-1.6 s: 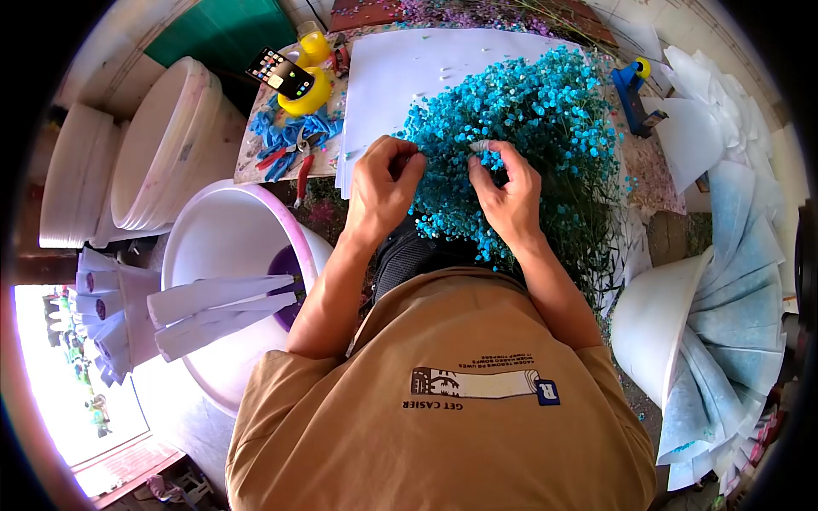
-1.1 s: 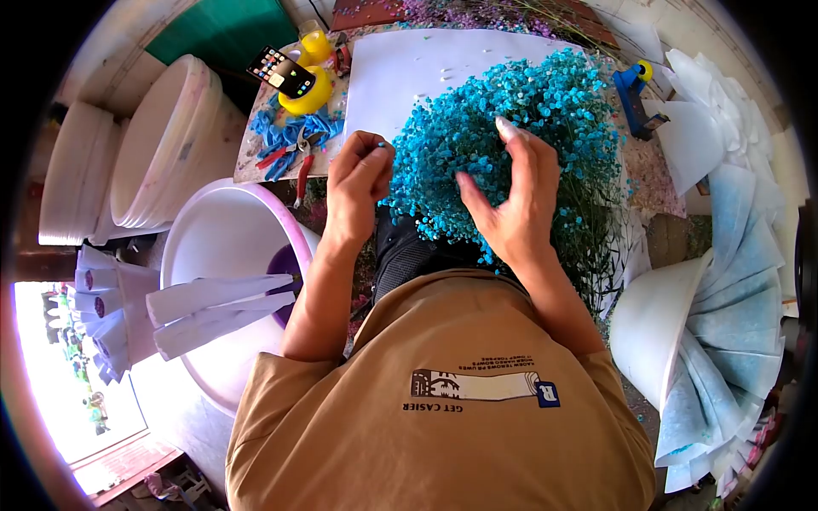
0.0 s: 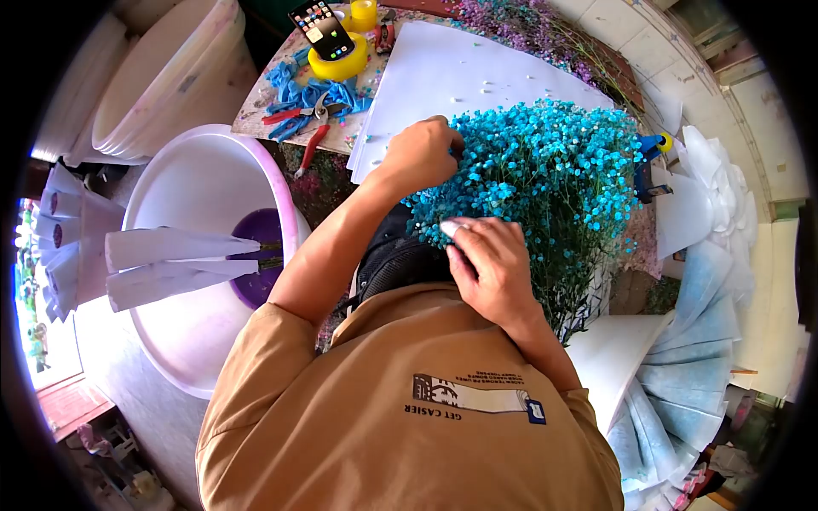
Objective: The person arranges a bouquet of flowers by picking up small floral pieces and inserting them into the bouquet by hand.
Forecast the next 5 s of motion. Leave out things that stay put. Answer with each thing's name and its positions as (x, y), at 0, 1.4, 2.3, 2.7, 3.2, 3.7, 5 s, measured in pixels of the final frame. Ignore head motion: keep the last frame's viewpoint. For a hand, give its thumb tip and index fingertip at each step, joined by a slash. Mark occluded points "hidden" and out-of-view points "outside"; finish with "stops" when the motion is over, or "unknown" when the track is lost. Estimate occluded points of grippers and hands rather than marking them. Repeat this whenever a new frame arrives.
left hand: (449, 159)/(456, 149) (469, 157)/(462, 144) (438, 139)/(453, 138) (466, 160)/(464, 152) (446, 129)/(447, 133) (487, 163)/(485, 147) (520, 182)/(519, 183)
right hand: (458, 249)/(453, 229) (539, 185)/(548, 175) (556, 176)/(564, 168) (555, 175)/(563, 166) (554, 178)/(562, 167) (551, 180)/(559, 171) (543, 179)/(547, 171)

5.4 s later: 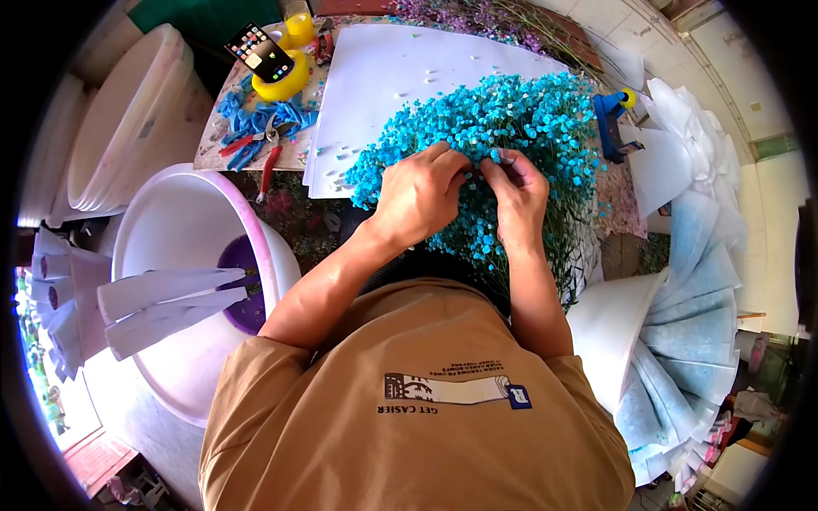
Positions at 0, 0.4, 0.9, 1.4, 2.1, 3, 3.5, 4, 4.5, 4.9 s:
left hand: (460, 177)/(465, 166) (454, 185)/(462, 171) (422, 149)/(435, 169) (448, 208)/(433, 204) (449, 172)/(440, 157) (417, 197)/(411, 194) (395, 184)/(396, 183) (398, 130)/(398, 126) (434, 79)/(439, 95) (463, 75)/(461, 83)
right hand: (486, 162)/(489, 152) (483, 164)/(487, 154) (483, 164)/(486, 155) (480, 166)/(482, 158) (468, 177)/(474, 166) (434, 217)/(432, 211) stops

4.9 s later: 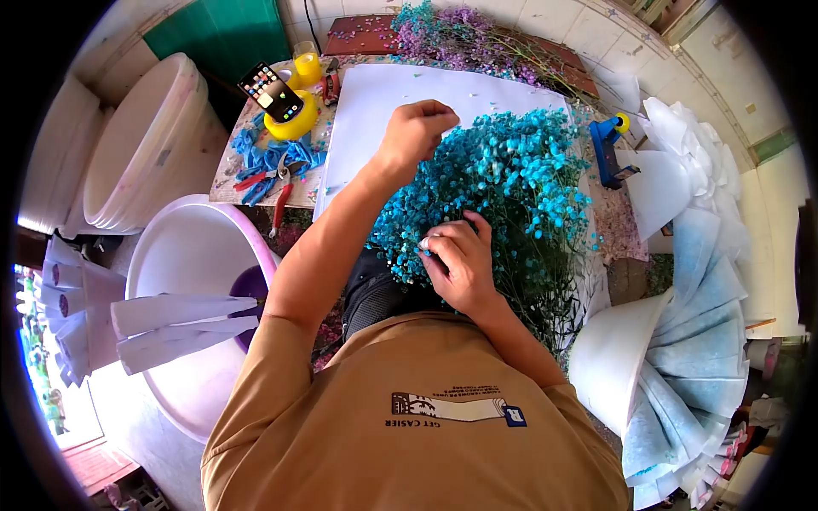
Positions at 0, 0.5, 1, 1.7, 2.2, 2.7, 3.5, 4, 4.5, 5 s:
blue baby's breath bouquet: (492, 194) (503, 196) (512, 196) (503, 208) (503, 212) (496, 209) (492, 207) (491, 208) (485, 206) (479, 207)
left hand: (455, 120)/(454, 126) (485, 147)/(483, 137) (511, 141)/(504, 135) (466, 122)/(466, 131) (508, 161)/(500, 151) (527, 128)/(524, 123) (488, 147)/(489, 145) (489, 144)/(488, 141) (436, 93)/(430, 108) (410, 265)/(408, 233)
right hand: (426, 253)/(427, 246) (428, 253)/(430, 246) (430, 252)/(432, 245) (512, 176)/(519, 171) (509, 182)/(515, 176) (507, 186)/(510, 179) (496, 191)/(499, 186) (495, 193)/(497, 187) (505, 198)/(513, 179) (575, 174)/(578, 167)

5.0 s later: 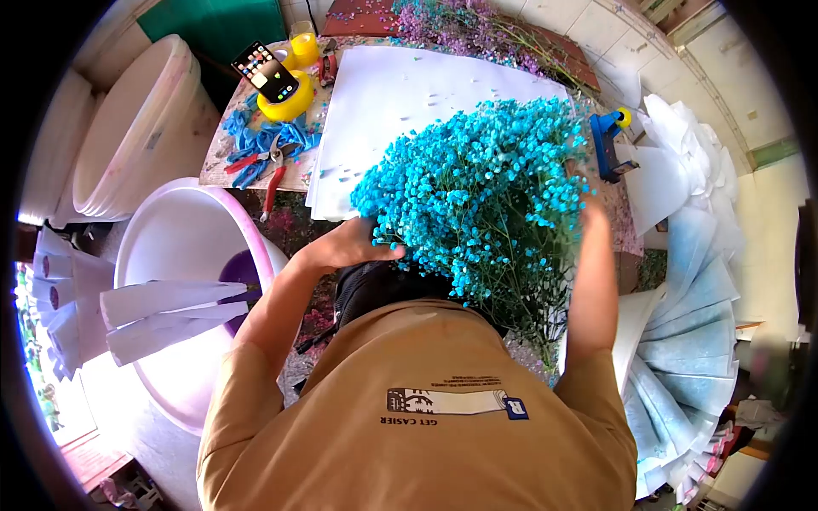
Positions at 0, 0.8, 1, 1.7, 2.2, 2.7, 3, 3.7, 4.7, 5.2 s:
blue baby's breath bouquet: (479, 194) (531, 209) (514, 202) (545, 207) (541, 210) (537, 206) (543, 209) (545, 210) (539, 208) (540, 220)
left hand: (408, 252)/(406, 219) (456, 209)/(464, 179) (394, 189)/(403, 157) (506, 274)/(520, 265) (514, 245)/(522, 230) (519, 246)/(522, 238) (524, 235)/(521, 225) (529, 249)/(534, 240) (521, 254)/(519, 247) (534, 267)/(530, 248)
right hand: (576, 165)/(579, 158) (546, 305)/(595, 234) (542, 263)/(577, 207) (550, 275)/(566, 266) (549, 261)/(564, 258) (546, 262)/(558, 259) (547, 264)/(558, 263) (541, 265)/(555, 267) (542, 261)/(554, 260) (544, 271)/(553, 262)

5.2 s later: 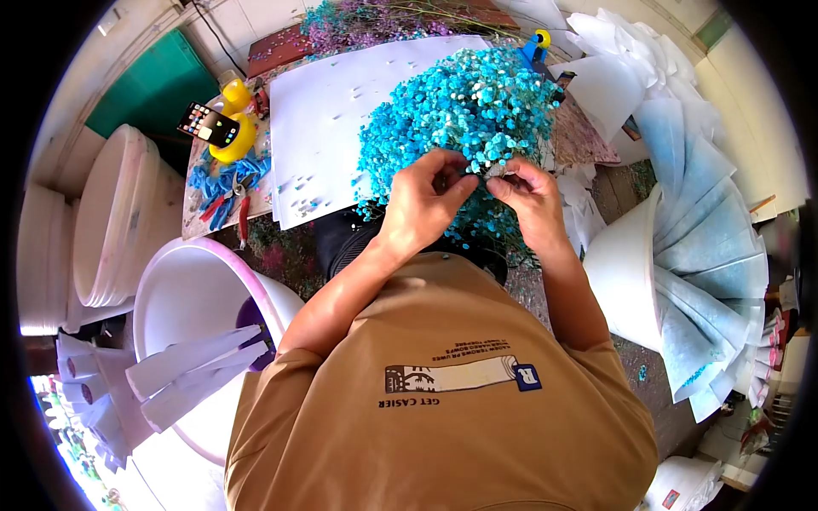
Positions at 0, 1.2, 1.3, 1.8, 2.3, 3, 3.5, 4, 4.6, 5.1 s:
blue baby's breath bouquet: (460, 138) (465, 135) (465, 135) (471, 128) (474, 125) (480, 126) (477, 124) (465, 138) stops
left hand: (473, 182)/(463, 168) (463, 167)/(459, 149) (462, 167)/(456, 151) (480, 160)/(468, 143) (480, 155)/(475, 144) (478, 172)/(476, 163) (475, 167)/(476, 163) (423, 155)/(421, 147) (432, 161)/(431, 155) (400, 131)/(407, 143)
right hand: (489, 185)/(495, 174) (474, 210)/(489, 197) (473, 210)/(488, 197) (472, 212)/(480, 203) (470, 217)/(475, 206) (476, 216)/(478, 207) (478, 214)/(480, 203) (474, 207)/(482, 190) (473, 211)/(479, 196) (471, 210)/(477, 197)

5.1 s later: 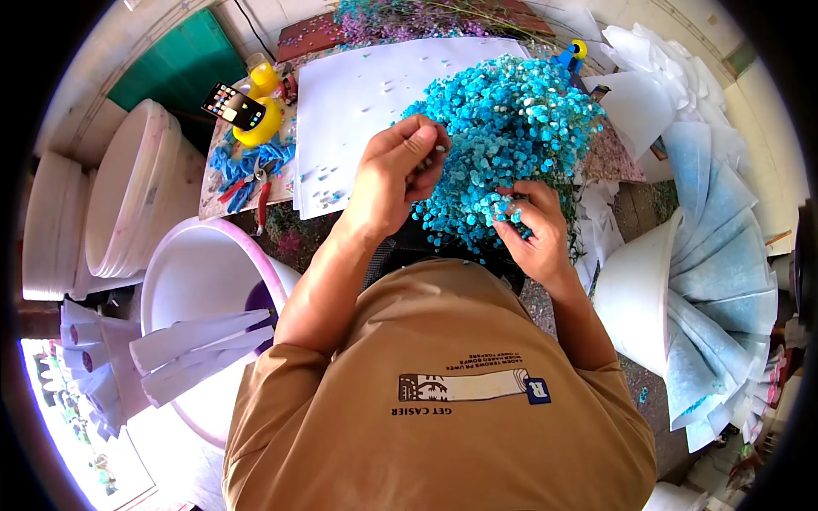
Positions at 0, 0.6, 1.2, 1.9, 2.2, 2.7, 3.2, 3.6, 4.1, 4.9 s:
left hand: (437, 136)/(442, 148) (477, 150)/(470, 134) (453, 146)/(451, 135) (420, 119)/(426, 127) (443, 180)/(438, 173) (421, 139)/(426, 145) (433, 166)/(433, 153) (405, 123)/(408, 135) (427, 129)/(430, 137) (476, 154)/(475, 144)

